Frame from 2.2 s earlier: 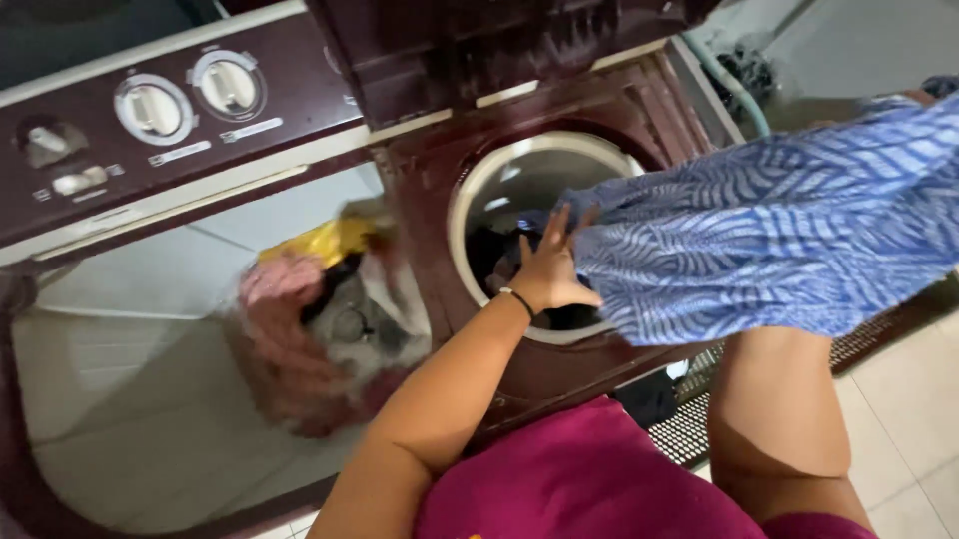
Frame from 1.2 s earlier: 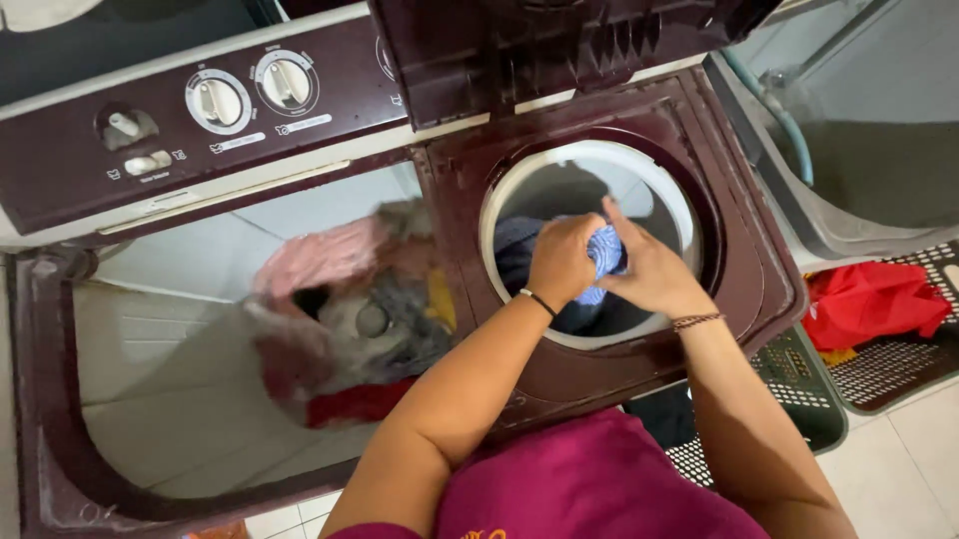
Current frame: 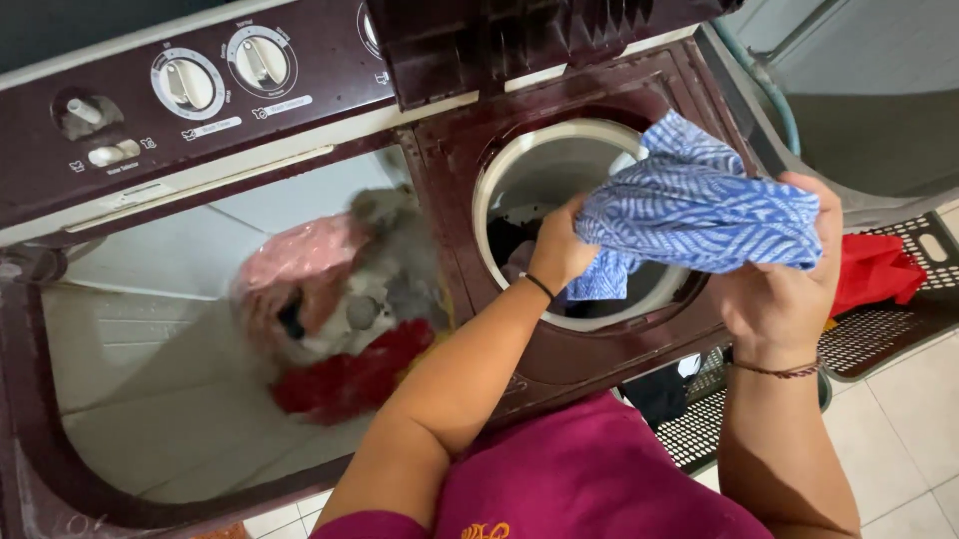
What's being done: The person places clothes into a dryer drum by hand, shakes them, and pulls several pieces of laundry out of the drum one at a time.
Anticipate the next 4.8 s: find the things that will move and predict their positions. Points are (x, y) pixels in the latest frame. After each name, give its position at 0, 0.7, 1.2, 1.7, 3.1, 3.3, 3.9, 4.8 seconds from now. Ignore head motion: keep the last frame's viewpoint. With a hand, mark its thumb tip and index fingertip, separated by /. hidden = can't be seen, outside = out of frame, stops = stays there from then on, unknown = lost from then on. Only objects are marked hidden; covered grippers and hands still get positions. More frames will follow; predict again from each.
blue patterned garment: (697, 210) (736, 259) (867, 332) (825, 359) (738, 387) stops
light pink garment: (518, 260) (518, 260) (518, 260) (518, 260) (518, 260) (518, 260) (518, 260) (576, 214)
left hand: (610, 229)/(603, 198) (672, 220)/(684, 195) (846, 291)/(856, 263) (752, 307)/(745, 283) (625, 259)/(617, 257) (635, 236)/(630, 243) (562, 229)/(559, 220) (606, 229)/(572, 180)
right hand: (760, 245)/(789, 191) (793, 334)/(776, 224) (937, 382)/(891, 304) (855, 383)/(848, 366) (848, 318)/(830, 318) (811, 294)/(793, 288) (548, 266)/(550, 264) (582, 170)/(590, 180)

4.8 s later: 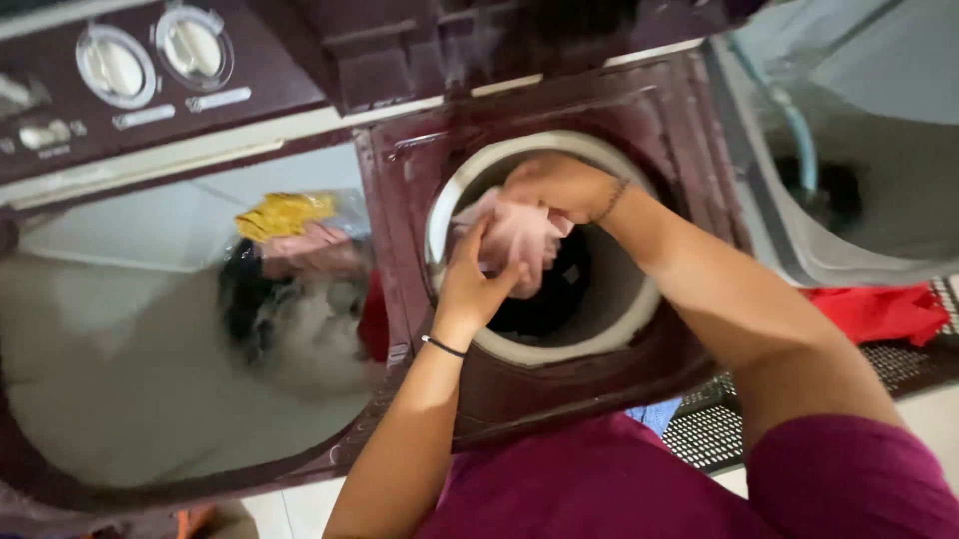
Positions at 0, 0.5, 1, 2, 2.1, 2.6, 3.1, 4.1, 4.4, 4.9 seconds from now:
light pink garment: (517, 237) (542, 266) (530, 219) (560, 265) (537, 260) (549, 271) (594, 242) (644, 274) (702, 311) (553, 279)
left hand: (520, 262)/(490, 210) (449, 206)/(469, 201) (462, 162)/(476, 144) (505, 204)/(514, 203) (463, 183)/(477, 183) (573, 241)/(562, 211) (475, 187)/(461, 186) (581, 337)/(595, 232) (587, 361)/(611, 276) (581, 292)/(562, 211)
right hand: (509, 198)/(517, 209) (649, 178)/(666, 182) (576, 233)/(570, 224) (616, 217)/(600, 191) (607, 222)/(602, 191) (586, 238)/(572, 223) (752, 196)/(738, 184) (672, 235)/(633, 203) (767, 266)/(725, 225) (577, 365)/(655, 270)

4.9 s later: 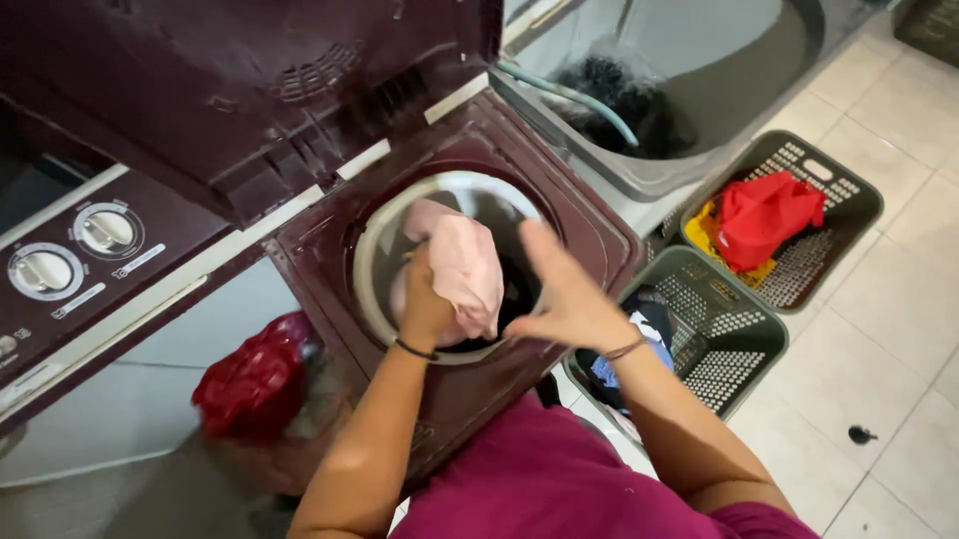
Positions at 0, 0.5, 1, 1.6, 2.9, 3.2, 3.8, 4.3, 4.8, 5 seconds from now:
light pink garment: (457, 269) (471, 306) (670, 301) (712, 314) (648, 370) stops
black garment with teal print: (512, 284) (512, 284) (512, 284) (512, 284) (512, 284) (512, 284) (512, 284) (444, 290) stops
left hand: (490, 273)/(447, 221) (545, 344)/(548, 284) (520, 302)/(515, 273) (508, 284)/(491, 275) (444, 260)/(440, 250) (430, 266)/(431, 260) (408, 271)/(410, 262) (410, 274)/(411, 270) (425, 279)/(426, 273) (428, 277)/(430, 272)
right hand: (513, 329)/(527, 226) (483, 347)/(491, 274) (689, 305)/(699, 275) (729, 324)/(725, 318) (702, 228)/(692, 227) (527, 273)/(512, 265) (492, 317)/(497, 314) (505, 326)/(510, 320) (469, 318)/(475, 312) (492, 308)/(498, 301)

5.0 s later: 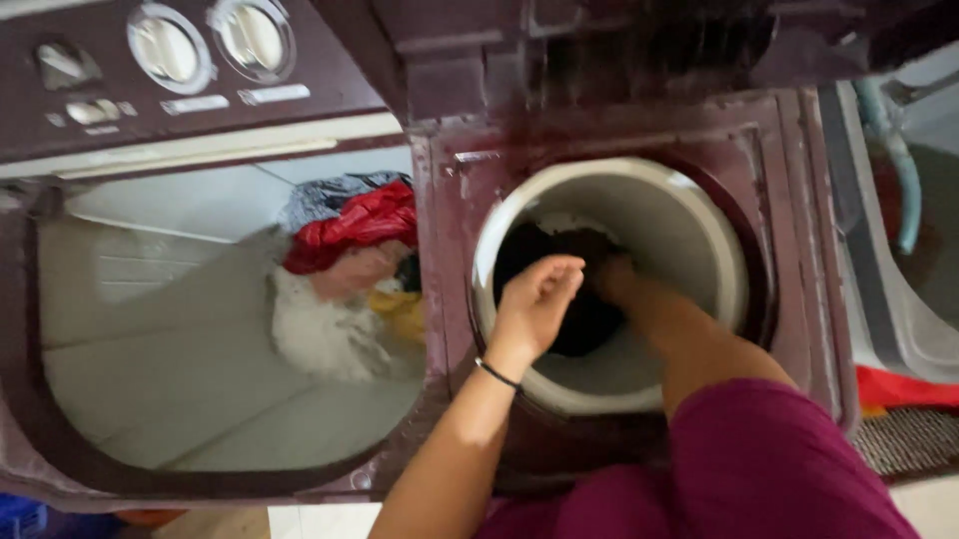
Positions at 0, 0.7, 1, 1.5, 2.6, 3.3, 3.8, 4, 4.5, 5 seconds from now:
black garment with teal print: (572, 292) (588, 343) (659, 458) (693, 454) (694, 359) (680, 336) (682, 389) (667, 421) (711, 364) (776, 365)
left hand: (578, 277)/(580, 267) (578, 276)/(580, 255) (612, 301)/(599, 269) (573, 278)/(574, 259) (542, 252)/(557, 248) (612, 295)/(584, 236) (553, 252)/(555, 239) (560, 254)/(566, 244) (587, 295)/(571, 264) (575, 287)/(568, 262)
right hand: (588, 294)/(599, 291) (572, 287)/(588, 278) (647, 255)/(682, 258) (699, 260)/(701, 236) (739, 191)/(753, 166) (677, 208)/(653, 203) (652, 258)/(666, 222) (603, 308)/(599, 270) (795, 213)/(787, 179) outside/(957, 185)

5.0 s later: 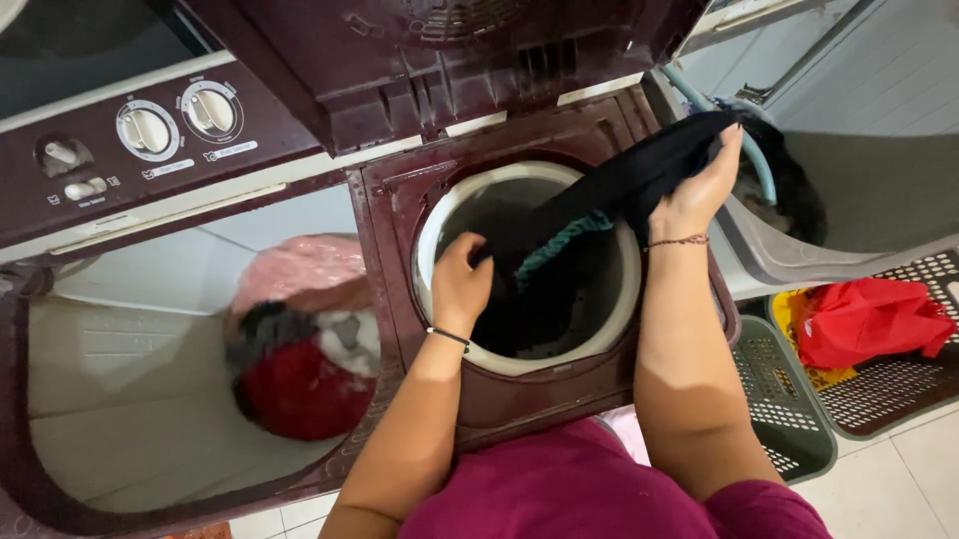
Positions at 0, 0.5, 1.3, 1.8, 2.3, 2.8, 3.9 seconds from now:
black garment with teal print: (584, 225) (524, 273) (525, 240) (540, 235) (527, 260) (550, 244) (541, 245)
left hand: (490, 256)/(481, 238) (510, 252)/(476, 210) (498, 247)/(472, 225) (491, 245)/(496, 234) (492, 246)/(480, 245) (521, 228)/(518, 211) (492, 206)/(507, 207)
right hand: (736, 128)/(716, 110) (537, 206)/(526, 196) (572, 175)/(548, 176) (524, 230)/(522, 208) (530, 203)/(536, 165) (524, 173)/(535, 110) (524, 188)/(518, 153)

